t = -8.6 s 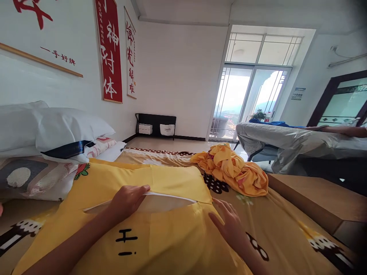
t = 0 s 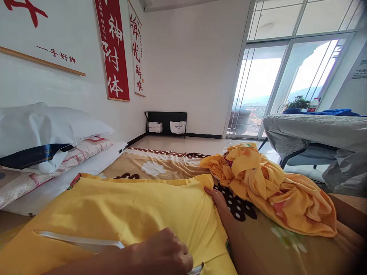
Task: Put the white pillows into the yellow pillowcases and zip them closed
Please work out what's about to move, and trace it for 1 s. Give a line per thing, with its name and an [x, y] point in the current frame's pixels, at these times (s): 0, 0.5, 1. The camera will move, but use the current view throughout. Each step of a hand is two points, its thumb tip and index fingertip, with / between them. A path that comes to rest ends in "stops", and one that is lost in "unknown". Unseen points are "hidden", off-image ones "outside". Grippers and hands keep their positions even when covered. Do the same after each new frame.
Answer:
yellow zippered pillowcase with white pillow inside: [129, 225] [133, 229] [120, 247]
left hand: outside/[176, 270] outside [103, 213]/[101, 218]
right hand: [203, 187]/[205, 191] [208, 179]/[206, 182] outside/[160, 248]

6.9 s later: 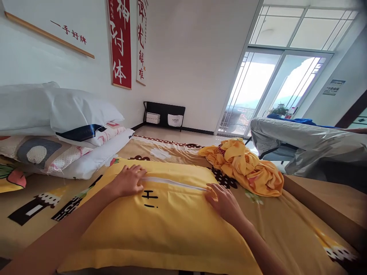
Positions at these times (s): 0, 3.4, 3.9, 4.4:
yellow zippered pillowcase with white pillow inside: [163, 208] [182, 187] [172, 194] [167, 198]
left hand: [140, 182]/[146, 173] [119, 154]/[116, 158] [108, 157]/[104, 167] [117, 167]/[113, 174]
right hand: [208, 193]/[206, 187] [234, 183]/[232, 185] [236, 178]/[233, 186] [225, 184]/[235, 189]

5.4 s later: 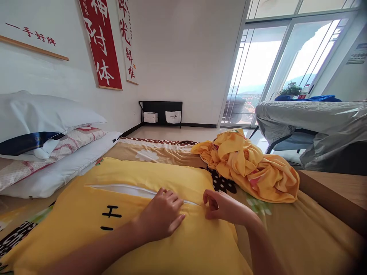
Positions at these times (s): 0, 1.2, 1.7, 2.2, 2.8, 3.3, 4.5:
left hand: [184, 217]/[183, 211] [195, 225]/[192, 228] [200, 213]/[203, 216] [201, 213]/[199, 214] [198, 214]/[200, 214] [199, 216]/[198, 216] [198, 215]/[197, 218]
right hand: [210, 218]/[207, 207] [211, 218]/[202, 221] [212, 218]/[202, 221] [215, 218]/[201, 220] [214, 220]/[202, 221] stops

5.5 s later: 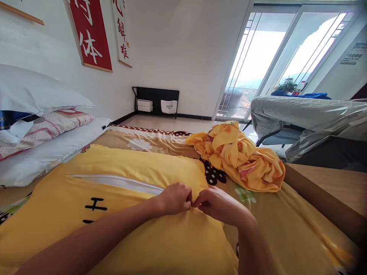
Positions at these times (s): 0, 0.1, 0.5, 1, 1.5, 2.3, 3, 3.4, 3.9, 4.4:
left hand: [189, 203]/[190, 203] [189, 202]/[190, 202] [189, 204]/[188, 205] [188, 206]/[192, 203] [187, 206]/[191, 204] [188, 198]/[190, 197] [190, 197]/[188, 198] [180, 194]/[178, 195] [167, 189]/[165, 194] [168, 188]/[167, 193]
right hand: [204, 207]/[192, 210] [203, 207]/[193, 210] [204, 207]/[191, 211] [206, 208]/[195, 213] [207, 208]/[194, 213] [197, 203]/[201, 203] [195, 202]/[204, 200] [194, 203]/[203, 201] [193, 202]/[203, 201] [180, 197]/[177, 198]

